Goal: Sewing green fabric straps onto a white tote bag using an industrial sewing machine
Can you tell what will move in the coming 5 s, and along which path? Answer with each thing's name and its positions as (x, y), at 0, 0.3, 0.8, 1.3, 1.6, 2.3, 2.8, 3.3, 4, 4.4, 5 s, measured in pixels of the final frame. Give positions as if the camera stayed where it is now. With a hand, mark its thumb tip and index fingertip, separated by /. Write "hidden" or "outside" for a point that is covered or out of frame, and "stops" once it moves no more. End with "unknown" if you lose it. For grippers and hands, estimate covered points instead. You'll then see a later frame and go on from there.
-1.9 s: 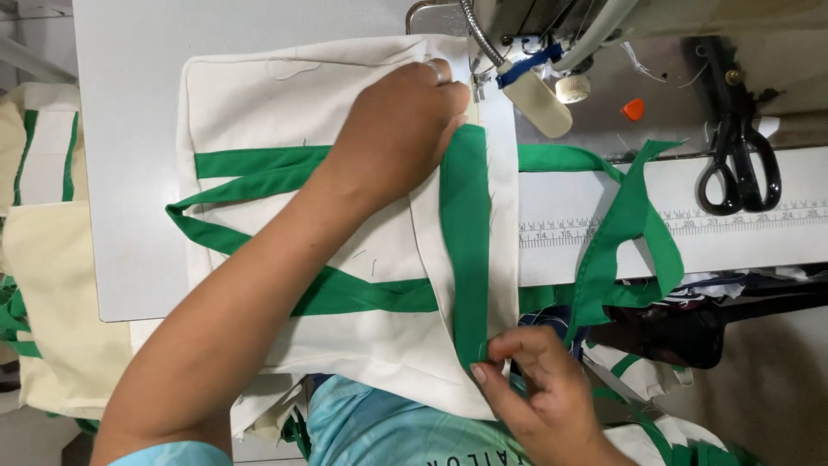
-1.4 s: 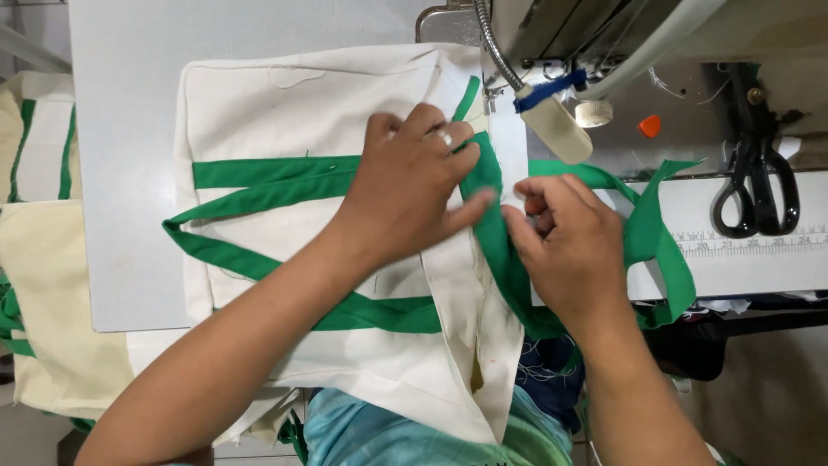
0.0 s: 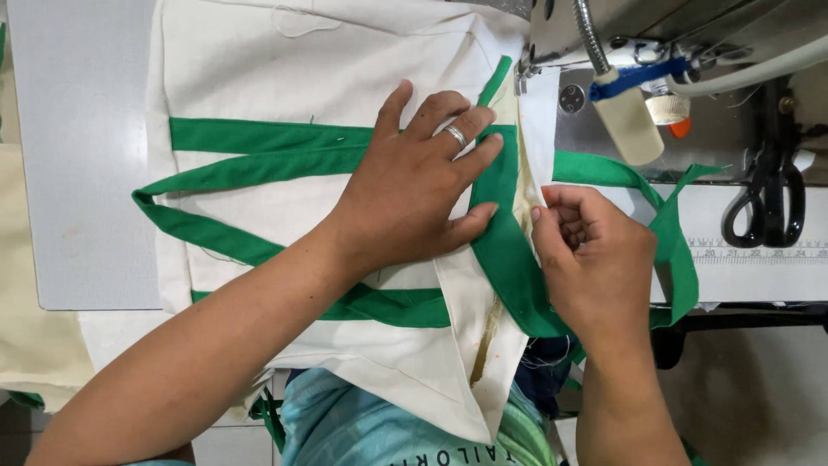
white tote bag with green handles: (343, 201) (345, 200) (357, 195) (356, 188) (348, 193) (363, 188) (366, 187) (367, 185) (361, 193) (366, 209) (365, 217)
wide green fabric strip: (505, 246) (507, 251) (510, 241) (509, 239) (508, 240) (510, 244) (509, 244) (509, 246) (510, 248) (504, 227) (501, 244)
left hand: (492, 211)/(493, 145) (501, 226)/(509, 147) (518, 210)/(521, 120) (517, 214)/(508, 126) (514, 219)/(508, 125) (526, 216)/(515, 127) (522, 222)/(514, 136) (527, 219)/(516, 138) (526, 217)/(524, 143) (519, 248)/(526, 142) (512, 261)/(523, 149)
right hand: (541, 206)/(538, 197) (552, 202)/(552, 180) (545, 208)/(548, 183) (548, 207)/(552, 179) (548, 208)/(561, 177) (536, 211)/(523, 187) (536, 210)/(524, 182) (535, 213)/(523, 182) (533, 208)/(519, 191) (570, 242)/(577, 203) (617, 349)/(615, 341)

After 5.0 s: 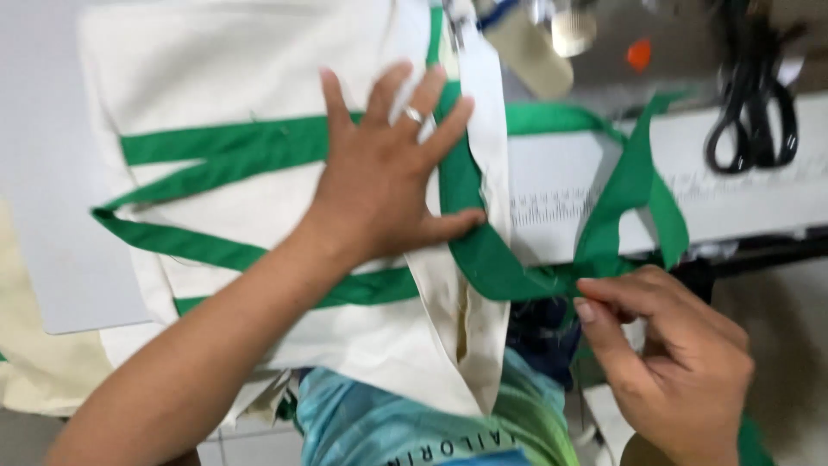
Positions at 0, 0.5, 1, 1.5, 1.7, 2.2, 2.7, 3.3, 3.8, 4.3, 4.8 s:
white tote bag with green handles: (308, 194) (307, 187) (308, 187) (304, 182) (305, 180) (305, 180) (299, 181) (297, 185) (298, 180) (302, 173) (299, 172)
wide green fabric strip: (463, 205) (460, 192) (460, 191) (459, 185) (460, 185) (459, 185) (454, 184) stops
left hand: (479, 220)/(468, 101) (477, 210)/(460, 92) (478, 211)/(461, 89) (482, 211)/(459, 81) (482, 210)/(454, 84) (483, 212)/(454, 78) (477, 210)/(444, 79) (473, 213)/(442, 89) (471, 198)/(448, 88) (471, 202)/(461, 96) (471, 206)/(459, 94)
right hand: (583, 291)/(582, 284) (502, 85)/(488, 65) (501, 94)/(477, 67) (495, 88)/(470, 61) (493, 90)/(467, 62) (496, 87)/(467, 73) (482, 130)/(485, 110) (482, 134)/(485, 108) (485, 157)/(466, 134) (481, 164)/(466, 137) (480, 163)/(465, 131)

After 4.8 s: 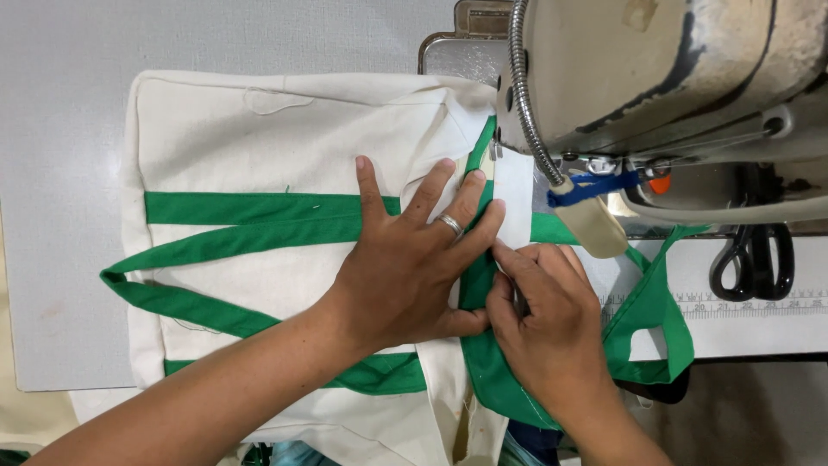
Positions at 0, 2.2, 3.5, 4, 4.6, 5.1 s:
white tote bag with green handles: (323, 261) (327, 257) (319, 255) (319, 251) (312, 245) (313, 247)
wide green fabric strip: (474, 296) (483, 284) (458, 281) (463, 268) (467, 267) (472, 264)
left hand: (489, 313)/(494, 213) (493, 305)/(497, 198) (440, 368)/(438, 364) (439, 377)/(454, 357) (429, 376)/(449, 358) (431, 370)/(453, 357)

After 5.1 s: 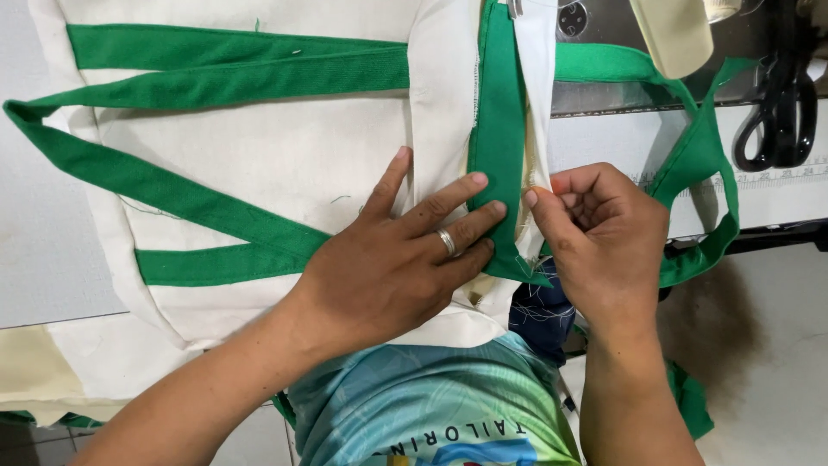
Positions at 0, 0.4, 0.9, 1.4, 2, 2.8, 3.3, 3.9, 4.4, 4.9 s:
white tote bag with green handles: (314, 142) (328, 140) (349, 131) (340, 134) (347, 135) (341, 146) (343, 143) (335, 140) (337, 133) (339, 133)
wide green fabric strip: (498, 145) (500, 144) (509, 143) (503, 155) (506, 147) (504, 160) (503, 161) (503, 153) (504, 139) (503, 122)
left hand: (460, 265)/(483, 249) (463, 289)/(513, 239) (502, 267)/(519, 237) (527, 193)/(525, 145) (521, 189)/(509, 168) (527, 170)/(516, 96) (538, 167)/(531, 96) (537, 160)/(529, 88) (536, 150)/(527, 67) (506, 185)/(524, 132)
right hand: (533, 188)/(546, 195) (530, 210)/(526, 186) (522, 225)/(519, 192) (540, 199)/(548, 159) (530, 215)/(529, 194) (535, 223)/(532, 198) (533, 223)/(532, 203) (533, 215)/(529, 196) (535, 204)/(532, 185) (539, 197)/(539, 173)

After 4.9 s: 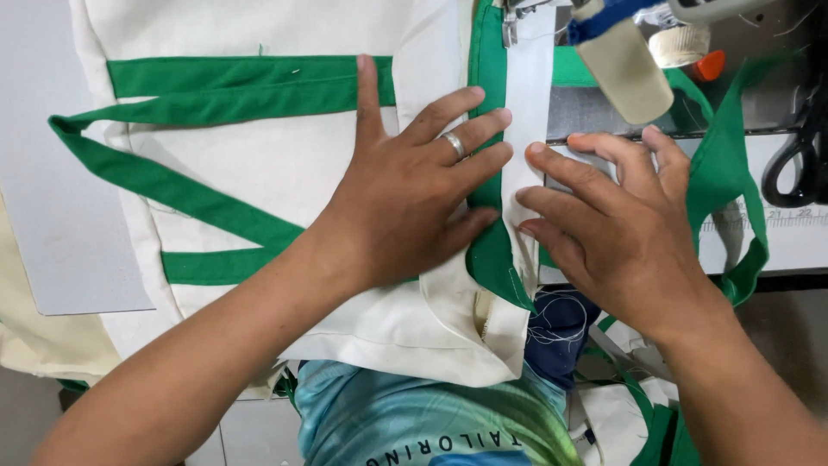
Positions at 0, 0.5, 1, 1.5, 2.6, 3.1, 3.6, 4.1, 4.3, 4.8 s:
white tote bag with green handles: (323, 153) (322, 153) (318, 152) (313, 145) (315, 124) (317, 176) (307, 175) (308, 156) stops
wide green fabric strip: (486, 145) (489, 139) (485, 127) (485, 121) (488, 111) (495, 123) (486, 126) (482, 113) (482, 114) (479, 119)
left hand: (488, 207)/(503, 157) (491, 251)/(505, 161) (494, 250)/(503, 176) (485, 254)/(504, 176) (483, 260)/(491, 159) (467, 305)/(462, 281) (456, 241)/(448, 251) (475, 220)/(478, 226) stops
right hand: (525, 221)/(522, 197) (518, 243)/(511, 231) (509, 249)/(503, 230) (525, 132)/(524, 72) (552, 204)/(550, 180) (532, 261)/(538, 274) (594, 293)/(638, 276) (515, 261)/(531, 248) (520, 261)/(534, 248) (533, 259)/(534, 272)

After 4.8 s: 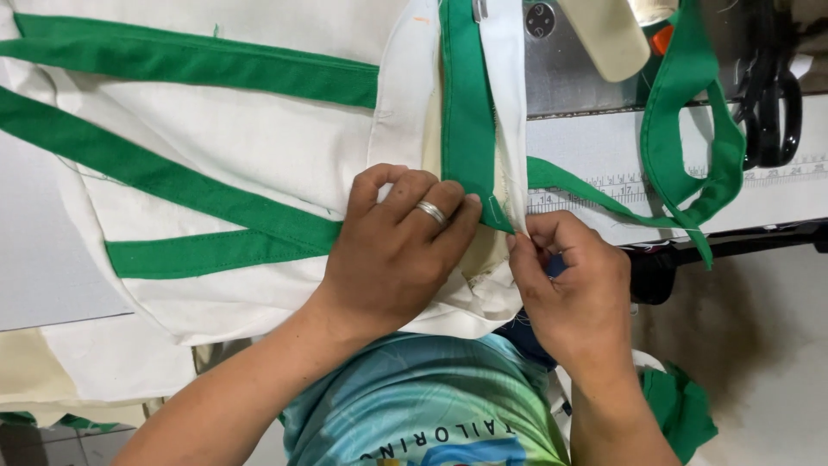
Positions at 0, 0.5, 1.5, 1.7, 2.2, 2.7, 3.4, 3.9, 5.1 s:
white tote bag with green handles: (287, 145) (289, 147) (299, 131) (302, 134) (297, 140) (301, 141) (297, 138) (288, 136) (296, 82)
wide green fabric strip: (467, 97) (473, 101) (473, 89) (476, 88) (470, 89) (473, 90) (469, 79) (464, 68) (467, 54)
left hand: (463, 203)/(471, 200) (481, 220)/(481, 216) (473, 232)/(495, 218) (471, 228)/(499, 221) (473, 240)/(487, 234) (467, 239)/(489, 232) (496, 195)/(486, 176) (494, 223)/(485, 168) (491, 172)/(486, 84)
right hand: (520, 238)/(522, 251) (520, 243)/(518, 223) (493, 258)/(495, 246) (516, 218)/(514, 204) (489, 237)/(493, 199) (493, 236)/(497, 204) (492, 242)/(491, 238) (495, 142)/(498, 58) unknown

